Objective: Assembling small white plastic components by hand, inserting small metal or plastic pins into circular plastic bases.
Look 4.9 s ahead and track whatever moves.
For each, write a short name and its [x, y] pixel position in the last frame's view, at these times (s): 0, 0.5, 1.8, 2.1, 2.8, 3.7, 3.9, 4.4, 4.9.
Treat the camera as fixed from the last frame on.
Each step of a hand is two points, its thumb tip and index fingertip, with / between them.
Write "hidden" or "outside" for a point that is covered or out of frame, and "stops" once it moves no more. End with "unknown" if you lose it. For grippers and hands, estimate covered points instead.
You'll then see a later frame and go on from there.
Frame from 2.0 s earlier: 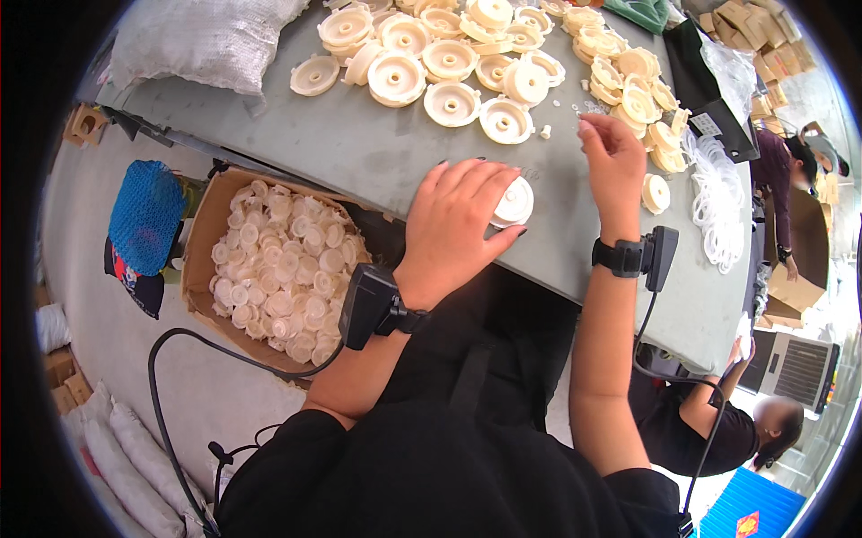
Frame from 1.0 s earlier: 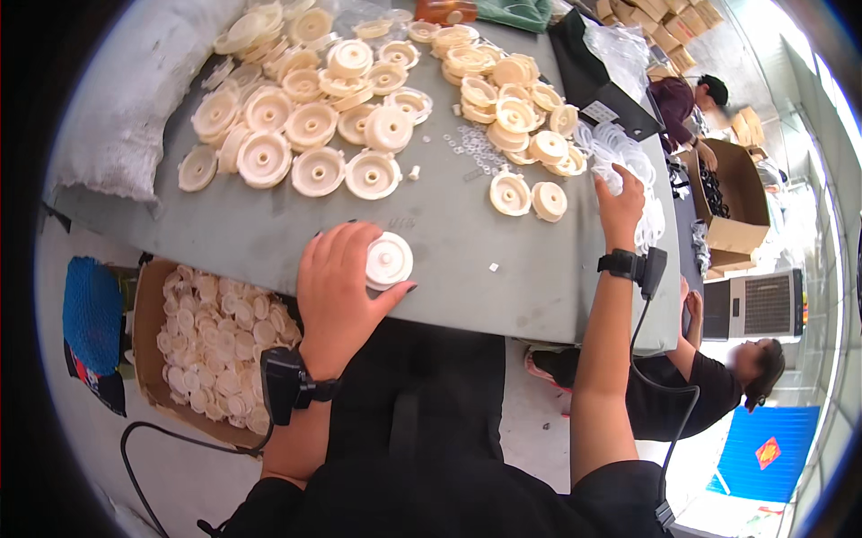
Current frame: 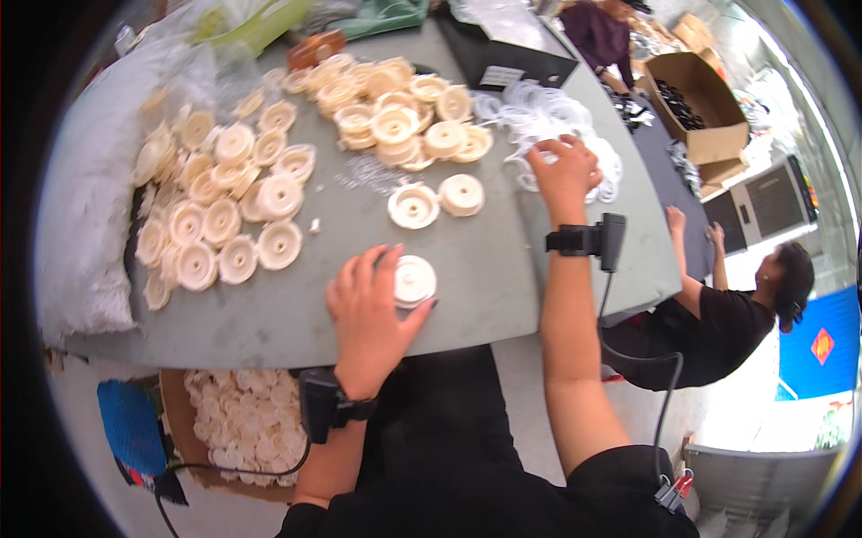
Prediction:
cream round plastic base: [411, 280] [412, 279] [418, 272] [417, 269] [422, 263] [422, 261] [418, 262] [419, 267] [406, 279]
translucent white sealing ring: hidden hidden [422, 281] [421, 279] [422, 267] [422, 260] [420, 261] [420, 269] [408, 281]
left hand: [424, 302]/[398, 252] [419, 299]/[389, 244] [394, 281]/[391, 262] [393, 283]/[391, 268] [384, 260]/[387, 253] [389, 244]/[385, 238] [390, 248]/[389, 241] [428, 285]/[402, 253] [421, 300]/[393, 255]
right hand: [533, 155]/[538, 151] [555, 137]/[551, 131] [447, 275]/[446, 256] [448, 273]/[446, 254] [454, 256]/[450, 247] [440, 241]/[442, 239] [440, 242]/[443, 238] [446, 256]/[443, 247] [433, 273]/[426, 260]

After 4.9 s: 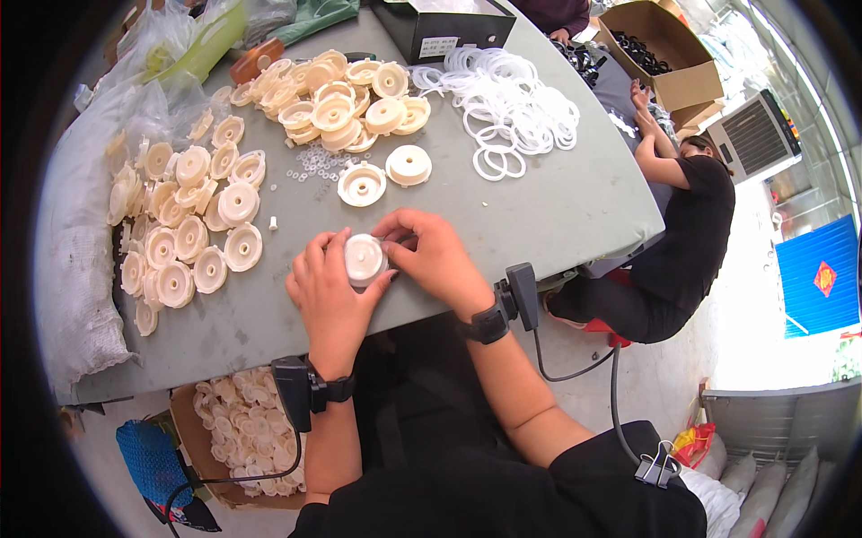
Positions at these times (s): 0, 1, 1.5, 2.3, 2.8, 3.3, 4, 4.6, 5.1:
cream round plastic base: [364, 258] [250, 375] hidden hidden hidden hidden hidden hidden hidden
cream round plastic base: [242, 247] [242, 247] [242, 247] [240, 237] [243, 305] [272, 284] [265, 278] [255, 271] [254, 272]
small white plastic pin: [272, 223] [272, 223] [272, 223] [272, 223] [272, 223] [272, 223] [272, 223] [269, 205] [259, 272]
left hand: [383, 277]/[348, 237] [215, 378]/[257, 339] [277, 433]/[255, 426] [221, 257]/[233, 245] [217, 290]/[237, 276] [245, 289]/[281, 260] [252, 279]/[275, 257] [235, 276]/[251, 258] [243, 276]/[248, 259]
right hand: [389, 248]/[380, 236] [408, 230]/[404, 223] [404, 231]/[400, 224] [373, 242]/[372, 227] [303, 264]/[297, 253] [281, 301]/[279, 283] [295, 248]/[288, 228] [272, 213]/[273, 212] [266, 269]/[259, 274]

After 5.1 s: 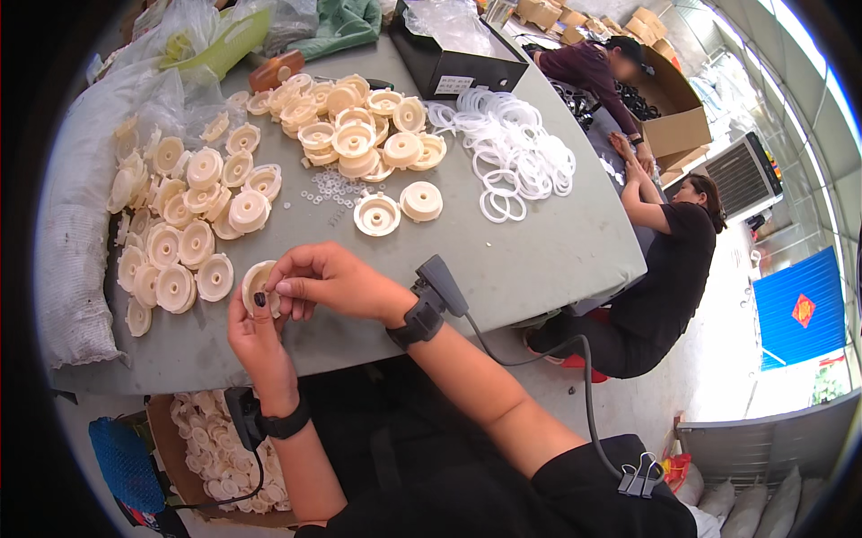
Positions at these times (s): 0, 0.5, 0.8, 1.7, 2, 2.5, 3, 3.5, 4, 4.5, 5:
cream round plastic base: [263, 288] [259, 287] [269, 286] [302, 273] [288, 297] [271, 288] [258, 298] [293, 285] [286, 290] [281, 291] [305, 366]
left hand: [253, 291]/[257, 273] [257, 291]/[257, 274] [266, 292]/[264, 277] [302, 286]/[288, 265] [280, 299]/[277, 281] [270, 291]/[265, 276] [256, 303]/[250, 282] [279, 291]/[275, 271] [275, 293]/[269, 263] [274, 297]/[266, 267] [271, 372]/[270, 328]
right hand: [280, 287]/[271, 291] [278, 291]/[270, 292] [282, 289]/[281, 284] [299, 278]/[303, 269] [294, 293]/[295, 268] [280, 290]/[286, 271] [276, 306]/[274, 282] [406, 175]/[406, 165] [370, 184]/[371, 181] [364, 177]/[366, 175] [329, 346]/[323, 334]

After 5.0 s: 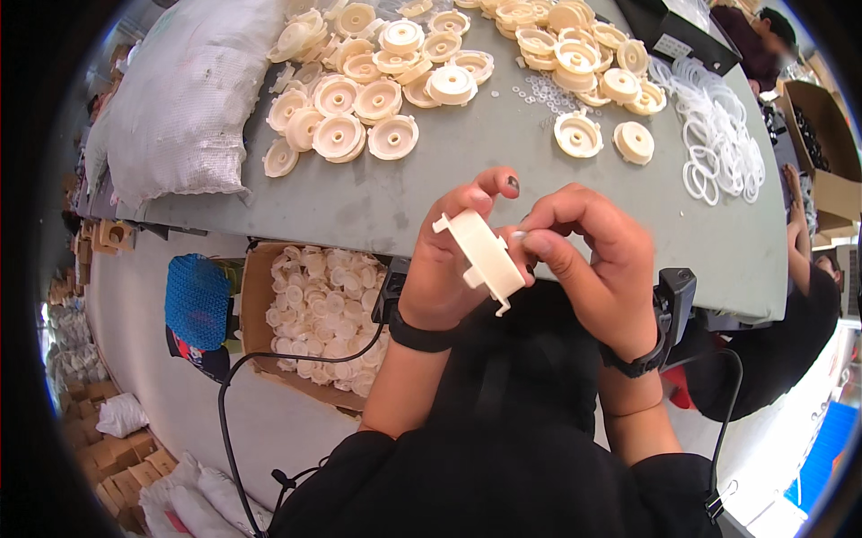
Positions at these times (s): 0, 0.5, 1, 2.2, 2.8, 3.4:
cream round plastic base: [482, 256] [489, 286] [493, 298] [442, 211] [449, 183] [458, 197]
tiny clear washer: [517, 234] [511, 260] [517, 270] hidden hidden hidden
left hand: [452, 245]/[474, 196] [467, 247]/[478, 225] [485, 268]/[488, 245] [431, 217]/[425, 164] [451, 179]/[438, 154] [451, 187]/[446, 164]
right hand: [532, 241]/[531, 226] [529, 267]/[532, 254] [531, 279]/[538, 264] [558, 230]/[559, 218] [617, 126]/[616, 127] [601, 147]/[602, 140]

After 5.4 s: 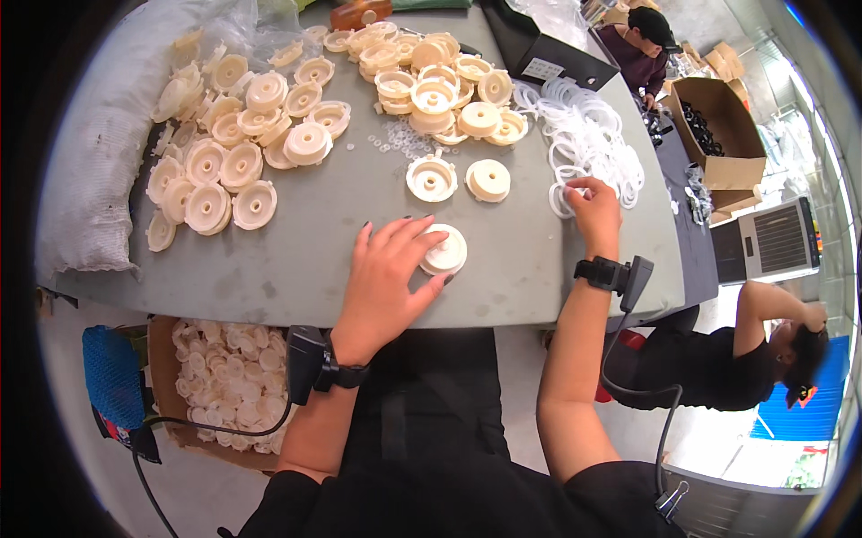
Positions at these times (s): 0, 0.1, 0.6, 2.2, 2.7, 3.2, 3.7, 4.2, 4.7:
translucent white sealing ring: [572, 196] [579, 197] [473, 202] [479, 216] [493, 225] [535, 241] [536, 256] [477, 255] [445, 252]
translucent white sealing ring: hidden hidden hidden [473, 223] [486, 227] [471, 198] [502, 227] [505, 235] [505, 235]
left hand: [437, 282]/[441, 238] [438, 281]/[441, 237] [428, 257]/[418, 220] [448, 251]/[444, 215] [475, 257]/[479, 239] [459, 223]/[461, 206] [502, 256]/[503, 243] [446, 261]/[443, 247] [418, 252]/[413, 245]
right hand: [567, 194]/[572, 191] [576, 188]/[579, 186] [481, 230]/[479, 220] [506, 232]/[497, 227] [516, 246]/[507, 245] [548, 264]/[540, 257] [528, 285]/[523, 267] [500, 257]/[500, 238] [470, 254]/[474, 250]

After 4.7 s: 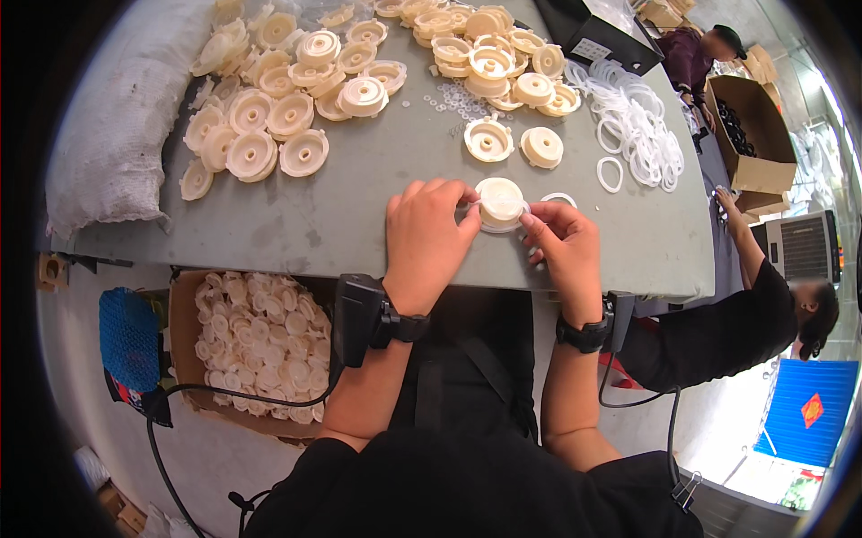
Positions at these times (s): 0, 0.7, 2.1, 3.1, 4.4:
cream round plastic base: [500, 203] [502, 204] [480, 196] [499, 232] [500, 248]
translucent white sealing ring: [500, 214] [503, 208] [476, 195] [499, 225] hidden
left hand: [473, 211]/[467, 204] [481, 203]/[479, 198] [450, 189]/[453, 178] [478, 219]/[470, 211] [501, 273]/[497, 226]
right hand: [524, 217]/[527, 215] [531, 209]/[537, 212] [505, 187]/[504, 180] [511, 203]/[514, 203] [521, 225]/[520, 206]

